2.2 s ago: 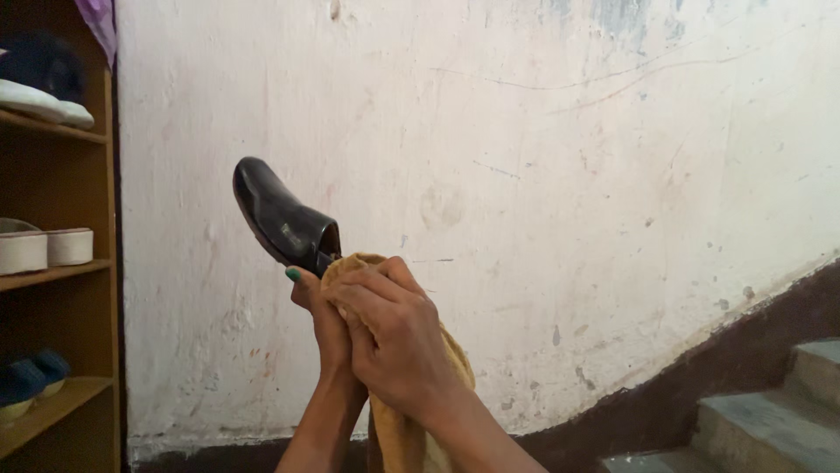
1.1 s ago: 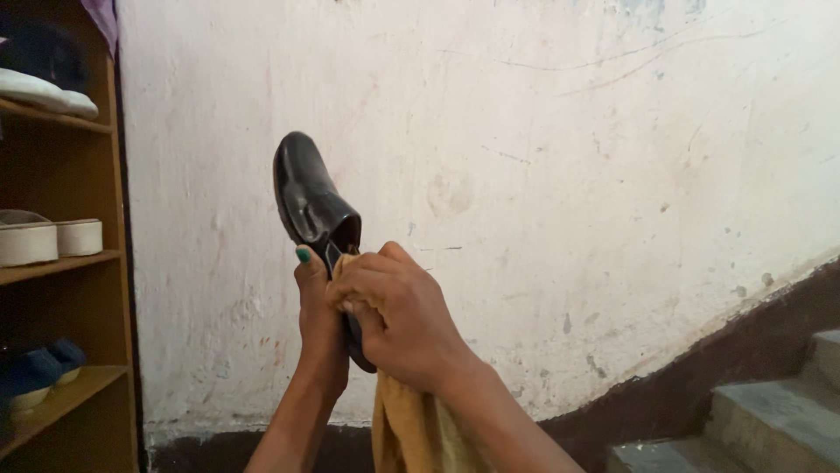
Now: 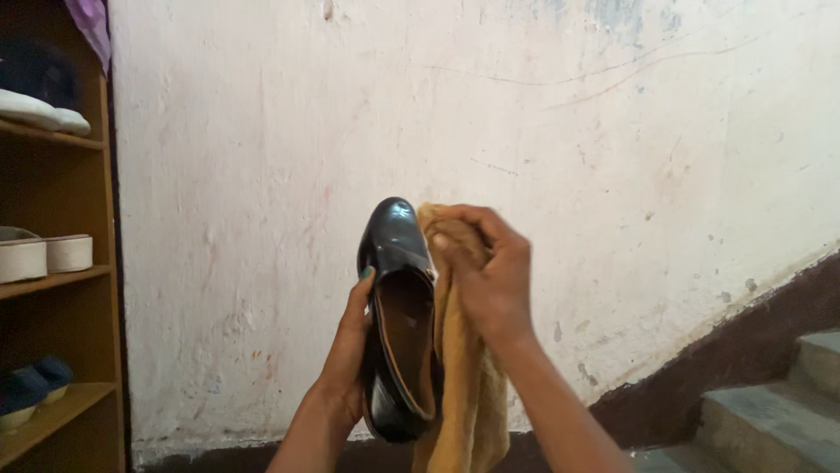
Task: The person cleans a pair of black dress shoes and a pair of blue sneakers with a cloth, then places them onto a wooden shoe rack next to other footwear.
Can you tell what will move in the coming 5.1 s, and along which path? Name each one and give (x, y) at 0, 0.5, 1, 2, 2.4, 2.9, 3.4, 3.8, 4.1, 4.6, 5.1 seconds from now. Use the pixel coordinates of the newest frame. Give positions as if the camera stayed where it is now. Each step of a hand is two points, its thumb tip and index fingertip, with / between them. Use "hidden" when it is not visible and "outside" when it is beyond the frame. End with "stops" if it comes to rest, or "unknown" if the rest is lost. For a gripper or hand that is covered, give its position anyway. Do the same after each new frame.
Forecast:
black leather loafer: (398, 313) (410, 324) (389, 323) (385, 329) (410, 334) (384, 321) (387, 324) (360, 332) (382, 344) (372, 360) (378, 344)
tan cleaning cloth: (465, 355) (463, 377) (446, 377) (452, 373) (471, 366) (445, 383) (442, 391) (421, 385) (441, 394) (439, 398) (427, 406)
left hand: (370, 269)/(431, 311) (380, 278)/(434, 299) (367, 276)/(403, 294) (371, 281)/(413, 308) (396, 287)/(436, 311) (361, 274)/(413, 288) (362, 270)/(423, 279) (348, 267)/(388, 279) (376, 285)/(411, 308) (363, 291)/(407, 309) (377, 286)/(415, 297)
right hand: (440, 243)/(441, 224) (434, 250)/(433, 236) (388, 258)/(374, 252) (401, 242)/(383, 238) (464, 223)/(456, 204) (398, 259)/(382, 237) (434, 237)/(426, 208) (379, 260)/(355, 238) (418, 243)/(407, 222) (380, 286)/(362, 249) (422, 261)/(427, 223)

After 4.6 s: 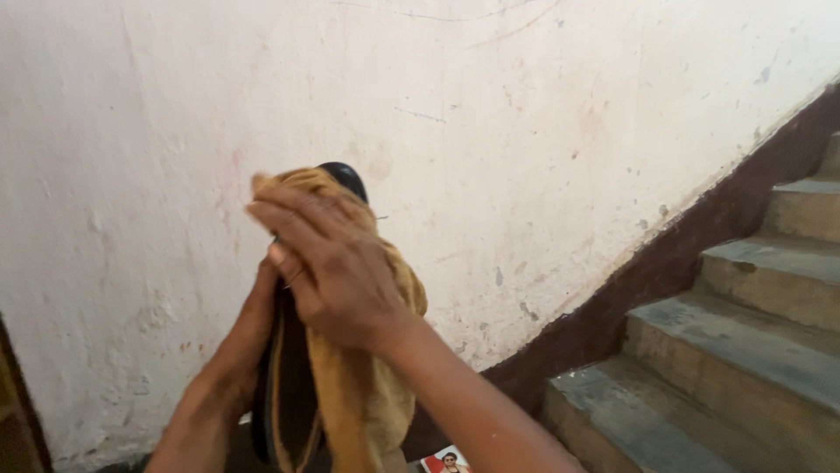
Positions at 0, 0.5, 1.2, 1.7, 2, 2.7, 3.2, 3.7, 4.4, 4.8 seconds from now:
black leather loafer: (294, 328) (295, 311) (309, 308) (282, 332) (306, 296) (259, 252) (246, 259) (222, 280) (246, 317) (231, 323)
tan cleaning cloth: (361, 355) (352, 365) (364, 355) (335, 383) (350, 356) (318, 391) (333, 406) (431, 408) (372, 403) (368, 413)
left hand: (272, 256)/(328, 270) (282, 249)/(333, 257) (288, 247)/(311, 257) (260, 247)/(320, 247) (286, 245)/(344, 262) (207, 238)/(289, 228) (179, 241)/(262, 240) (130, 257)/(241, 249) (227, 283)/(240, 296) (228, 289)/(225, 326)
right hand: (279, 247)/(255, 208) (328, 215)/(331, 173) (337, 200)/(331, 152) (279, 268)/(252, 234) (342, 210)/(333, 177) (302, 248)/(307, 226) (317, 316)/(320, 308) (362, 372)/(351, 367) (289, 318)/(312, 289) (283, 312)/(277, 279)

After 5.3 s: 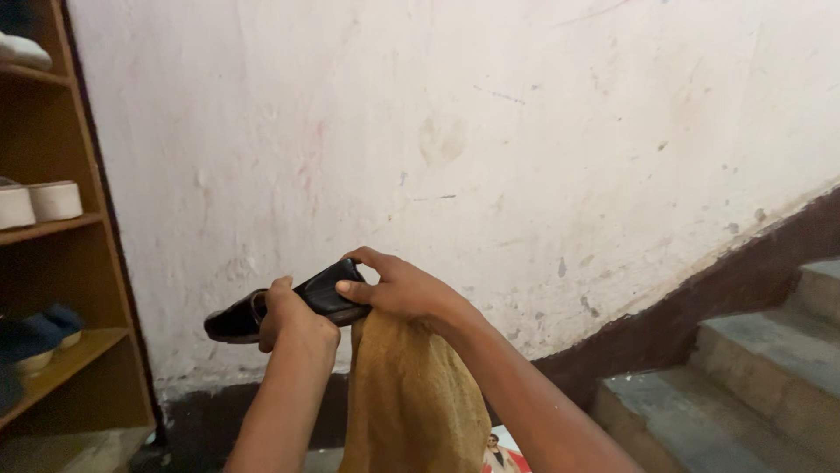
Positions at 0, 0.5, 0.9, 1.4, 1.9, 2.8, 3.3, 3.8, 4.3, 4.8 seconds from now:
black leather loafer: (297, 302) (271, 324) (236, 348) (186, 379) (109, 431) outside outside outside outside outside
tan cleaning cloth: (413, 397) (384, 417) (355, 434) (324, 450) outside outside outside outside outside outside
left hand: (282, 278)/(282, 318) (254, 300)/(267, 332) (226, 329)/(247, 335) (186, 360)/(211, 363) (124, 407)/(158, 421) outside outside outside outside outside
right hand: (340, 290)/(344, 271) (304, 313)/(308, 282) (276, 330)/(275, 299) (239, 355)/(241, 321) (190, 396)/(187, 354) outside/(77, 437) outside/(54, 459) outside outside outside

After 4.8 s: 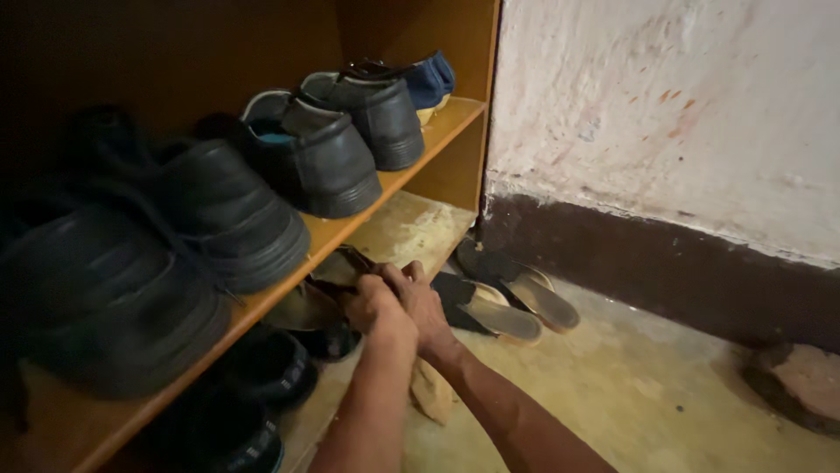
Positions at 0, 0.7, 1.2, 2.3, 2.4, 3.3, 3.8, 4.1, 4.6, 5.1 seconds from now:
tan cleaning cloth: (432, 384) (448, 385) (482, 408) outside outside outside outside outside (764, 443) outside
blue slip-on sneaker: hidden hidden hidden hidden hidden hidden hidden hidden (653, 465) outside
blue slip-on sneaker: hidden hidden hidden hidden hidden hidden hidden hidden (658, 445) outside
left hand: (378, 266)/(362, 281) (380, 279)/(370, 288) (397, 296)/(392, 308) (447, 358)/(442, 376) (442, 370)/(437, 388) (427, 431)/(423, 449) (428, 430)/(424, 450) (443, 419)/(439, 440) (603, 385)/(579, 380) (690, 429)/(665, 427)
right hand: (375, 308)/(379, 274) (401, 302)/(404, 266) (437, 317)/(430, 299) (420, 454)/(414, 416) outside/(404, 442) outside outside outside (647, 424)/(651, 398) (709, 443)/(717, 438)

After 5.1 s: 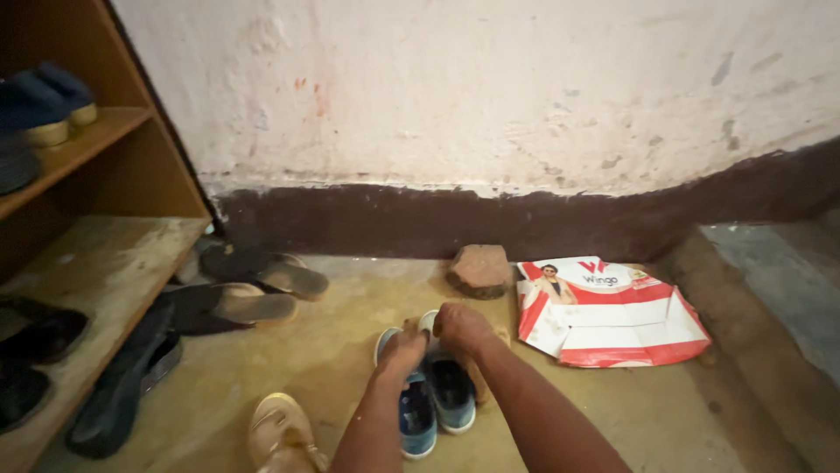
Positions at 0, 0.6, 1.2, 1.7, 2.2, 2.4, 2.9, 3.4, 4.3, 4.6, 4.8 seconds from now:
tan cleaning cloth: (488, 365) (513, 328) (509, 298) (447, 219) (418, 172) (437, 153) (470, 153) (387, 69) outside outside (395, 2)
blue slip-on sneaker: (450, 378) (453, 358) (479, 349) (402, 260) (392, 184) (398, 159) (422, 130) (355, 25) outside outside outside
left hand: (422, 330)/(415, 335) (459, 379)/(455, 388) (484, 313)/(470, 329) (387, 201)/(413, 211) (359, 100)/(399, 118) (376, 80)/(410, 104) outside/(418, 17) outside outside outside outside
right hand: (437, 333)/(444, 328) (504, 245)/(502, 251) (506, 227)/(513, 216) (452, 148)/(455, 119) (406, 80)/(389, 76) (431, 51)/(414, 45) outside/(408, 17) (372, 33)/(388, 7) outside outside outside

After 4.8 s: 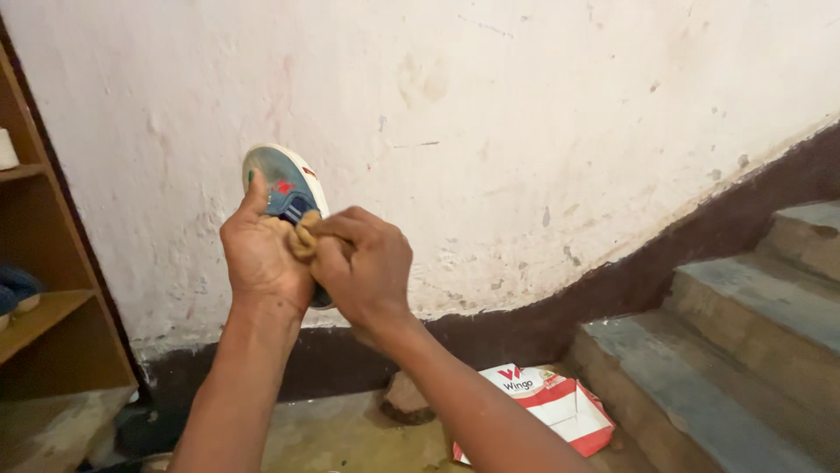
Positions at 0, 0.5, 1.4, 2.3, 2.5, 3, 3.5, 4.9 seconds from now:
tan cleaning cloth: (310, 236) (414, 222) (326, 225) (331, 177) (306, 200) (310, 240) (354, 330) (386, 134)
blue slip-on sneaker: (291, 208) (330, 218) (306, 183) (310, 210) (284, 207) (290, 205) (281, 211) (357, 199)
left hand: (248, 168)/(293, 172) (283, 169)/(335, 165) (243, 159)/(319, 156) (254, 173)/(335, 154) (210, 173)/(312, 168) (201, 184)/(304, 179) (201, 181)/(264, 171) (309, 159)/(363, 151)
right hand: (329, 236)/(316, 227) (437, 152)/(412, 146) (355, 230)/(332, 209) (317, 184)/(315, 149) (307, 211)/(297, 182) (323, 255)/(303, 227) (382, 270)/(365, 266) (388, 126)/(381, 105)

